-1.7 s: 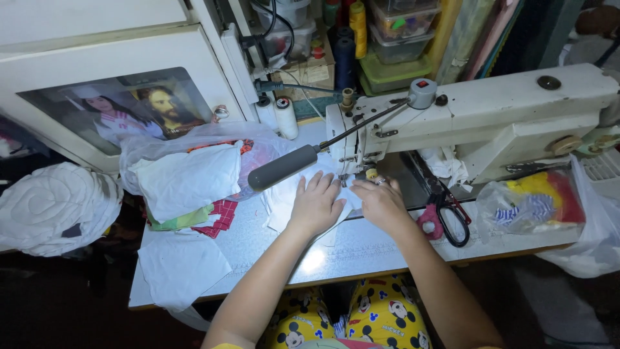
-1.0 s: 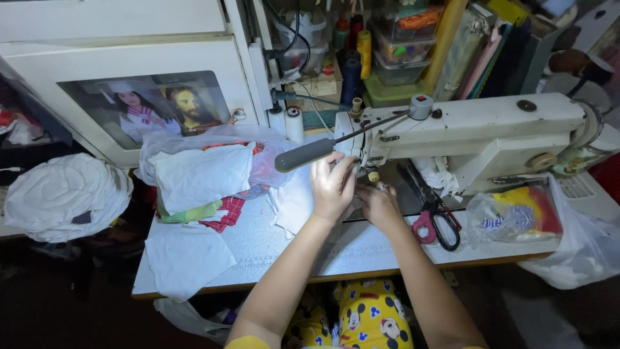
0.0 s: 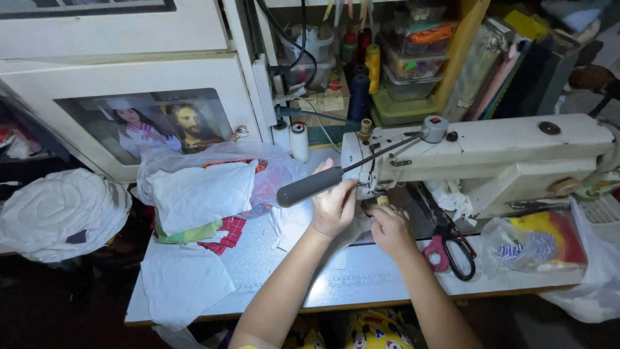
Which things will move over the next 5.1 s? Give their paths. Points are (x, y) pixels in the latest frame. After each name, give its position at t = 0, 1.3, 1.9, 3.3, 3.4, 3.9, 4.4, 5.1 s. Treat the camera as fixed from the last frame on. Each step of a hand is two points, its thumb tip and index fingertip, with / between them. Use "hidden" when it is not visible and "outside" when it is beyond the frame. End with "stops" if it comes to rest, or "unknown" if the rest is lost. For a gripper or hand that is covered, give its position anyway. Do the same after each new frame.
white fabric piece being sewn: (305, 221) (305, 221) (305, 221) (305, 221) (305, 221) (305, 221) (320, 217) (318, 224)
white sewing thread strand: (366, 206) (347, 189) (346, 193) (358, 190) (358, 193) hidden hidden (366, 203)
left hand: (350, 185)/(357, 178) (306, 171)/(310, 174) (327, 201)/(332, 199) (352, 184)/(337, 180) (353, 186)/(337, 180) (339, 200)/(333, 206) (338, 189)/(332, 192) (350, 215)/(343, 192)
right hand: (373, 217)/(365, 212) (364, 222)/(361, 217) (356, 205)/(348, 191) (355, 207)/(351, 200) (356, 212)/(350, 205) (362, 220)/(356, 219) (361, 202)/(372, 197) (375, 208)/(372, 208)

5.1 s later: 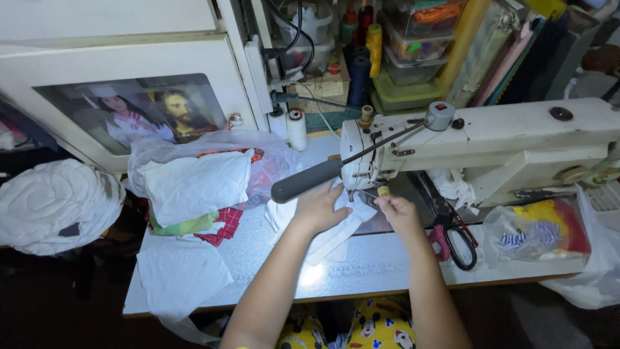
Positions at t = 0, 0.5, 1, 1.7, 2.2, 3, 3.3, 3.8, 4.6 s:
white fabric piece being sewn: (320, 221) (296, 239) stops
red thread snips: (463, 231) (463, 231) (463, 231) (454, 207) (351, 226) hidden hidden (405, 214) (405, 214)
white sewing thread strand: (369, 195) (366, 197) (340, 200) (333, 196) (331, 204) hidden hidden (386, 250) (381, 244)
left hand: (353, 208)/(345, 184) (327, 244)/(327, 221) (324, 202)/(328, 191) (310, 208)/(313, 189) (317, 212)/(317, 201) (313, 211)/(315, 202) (331, 211)/(333, 208) (377, 254)/(390, 248) (374, 246)/(375, 250)
right hand: (379, 200)/(376, 200) (375, 201)/(372, 202) (403, 221)/(403, 210) (450, 209)/(457, 206) (341, 233)/(349, 223) (364, 223)/(371, 222) (378, 209)/(391, 202) (387, 264)/(389, 265) (394, 241)/(394, 248)

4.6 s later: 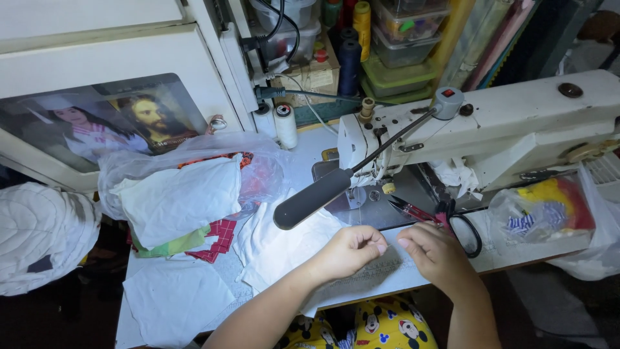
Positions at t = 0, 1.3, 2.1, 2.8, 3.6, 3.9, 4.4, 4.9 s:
red thread snips: (414, 210) (391, 236) (427, 203) stops
white sewing thread strand: (390, 244) (378, 232) (354, 191) hidden hidden hidden hidden hidden
left hand: (383, 247)/(385, 251) (375, 231)/(376, 234) (340, 183)/(333, 179) (348, 185)/(340, 189) stops
right hand: (404, 240)/(403, 246) (386, 244)/(387, 247) (365, 194)/(371, 189) (360, 200)/(364, 195) (363, 198)/(365, 203) stops

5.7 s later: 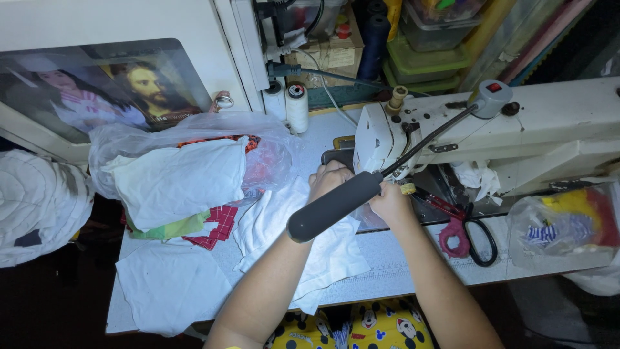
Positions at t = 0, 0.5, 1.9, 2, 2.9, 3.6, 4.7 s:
left hand: (367, 188)/(356, 189) (367, 192)/(354, 188) (360, 193)/(349, 187) (364, 192)/(351, 184) (359, 191)/(351, 185) (359, 183)/(353, 186) (355, 192)/(355, 180)
right hand: (376, 197)/(377, 202) (375, 197)/(374, 197) (374, 194)/(375, 199) (373, 193)/(374, 198) (372, 196)/(371, 197) (401, 185)/(407, 185) (374, 207)/(369, 204)

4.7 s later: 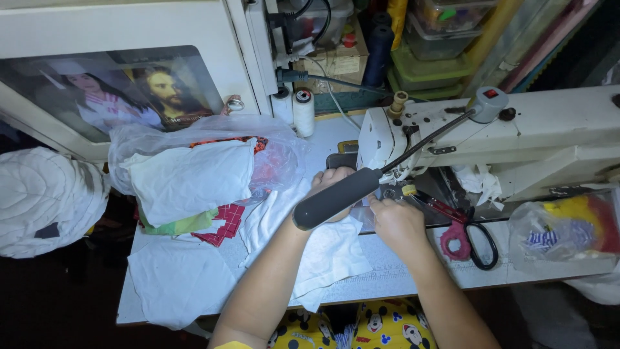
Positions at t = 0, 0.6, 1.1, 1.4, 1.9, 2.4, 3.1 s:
white fabric piece being sewn: (312, 247) (312, 247) (310, 255) (329, 250) (336, 249) (343, 227) (345, 222)
left hand: (359, 195)/(360, 184) (352, 183)/(354, 180) (338, 235)/(339, 207) (360, 246)/(369, 216) (356, 222)/(359, 207) (368, 199)/(362, 180) (360, 213)/(363, 198)
right hand: (379, 211)/(373, 209) (387, 183)/(389, 176) (350, 254)/(346, 228) (366, 267)/(370, 242) (370, 229)/(369, 209) (372, 205)/(372, 188) (373, 220)/(372, 201)

